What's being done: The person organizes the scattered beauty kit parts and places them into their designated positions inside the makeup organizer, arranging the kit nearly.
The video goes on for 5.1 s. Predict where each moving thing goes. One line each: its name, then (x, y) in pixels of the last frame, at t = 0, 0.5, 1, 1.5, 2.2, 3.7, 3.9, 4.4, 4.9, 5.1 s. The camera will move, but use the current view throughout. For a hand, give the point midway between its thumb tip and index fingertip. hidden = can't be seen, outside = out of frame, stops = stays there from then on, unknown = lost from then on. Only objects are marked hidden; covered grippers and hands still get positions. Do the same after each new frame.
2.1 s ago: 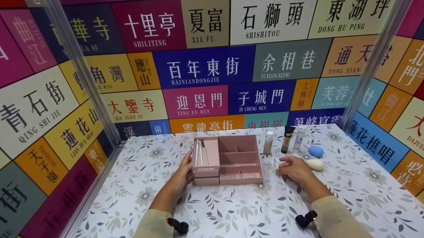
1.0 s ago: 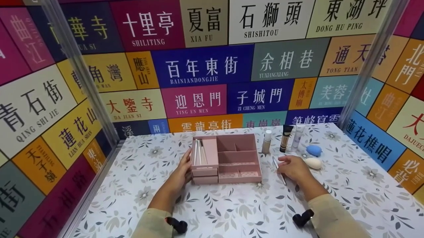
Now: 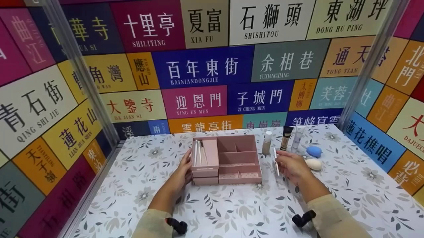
white makeup brush: (276, 162) (265, 161) (248, 154) (225, 149) (216, 148) (206, 154) stops
right hand: (278, 151) (268, 149) (252, 145) (229, 140) (219, 140) (233, 143) (237, 142) (257, 141) (283, 142) (292, 142)

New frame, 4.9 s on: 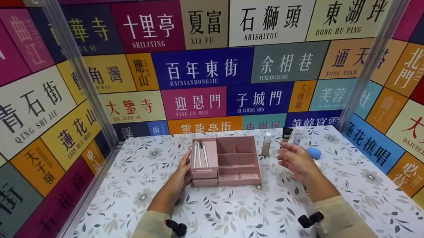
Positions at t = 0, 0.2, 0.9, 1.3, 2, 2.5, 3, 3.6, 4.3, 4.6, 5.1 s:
cream makeup sponge: (313, 166) (313, 166) (313, 166) (313, 166) (312, 167) (310, 165) (306, 160) (288, 158) (261, 159) (250, 159) (233, 163)
right hand: (283, 143) (292, 144) (316, 145) (323, 149) (321, 157) (318, 157) (313, 152) (295, 150) (268, 153) (257, 154) (241, 157)

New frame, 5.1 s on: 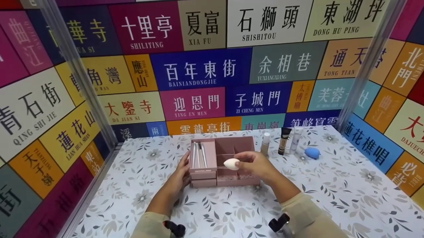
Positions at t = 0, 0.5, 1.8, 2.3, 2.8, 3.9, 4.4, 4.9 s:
cream makeup sponge: (232, 164) (229, 171) (226, 176) stops
right hand: (239, 158) (236, 164) (235, 169) (247, 156) (273, 140) (318, 147) (319, 147) unknown

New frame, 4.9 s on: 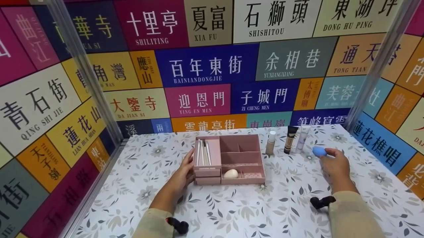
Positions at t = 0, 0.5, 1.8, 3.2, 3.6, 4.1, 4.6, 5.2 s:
blue makeup sponge: (320, 151) (320, 151) (301, 142) (259, 157) (256, 161) (253, 168) (254, 173) (255, 174)

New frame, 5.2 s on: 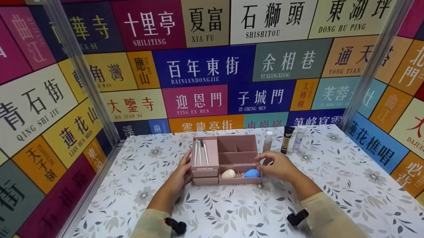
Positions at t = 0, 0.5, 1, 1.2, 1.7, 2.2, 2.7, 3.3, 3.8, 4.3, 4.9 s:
pale lavender cosmetic tube: (298, 138) (298, 138) (298, 138) (298, 138) (298, 138) (298, 138) (299, 140) (292, 143) (264, 133) (243, 133) (224, 135)
right hand: (261, 160) (275, 142) (304, 123) (306, 121) (307, 124) (308, 127) (308, 128) (301, 129) (273, 123) (251, 121) (231, 126)

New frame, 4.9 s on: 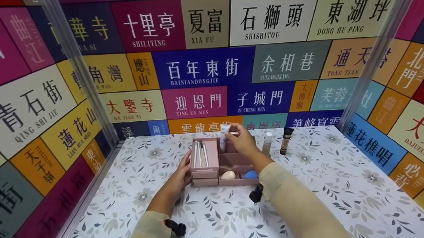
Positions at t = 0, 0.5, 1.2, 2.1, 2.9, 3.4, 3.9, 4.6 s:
right hand: (231, 128) (227, 135) (231, 133) (263, 134) (292, 134) (295, 134) (293, 132) (291, 132)

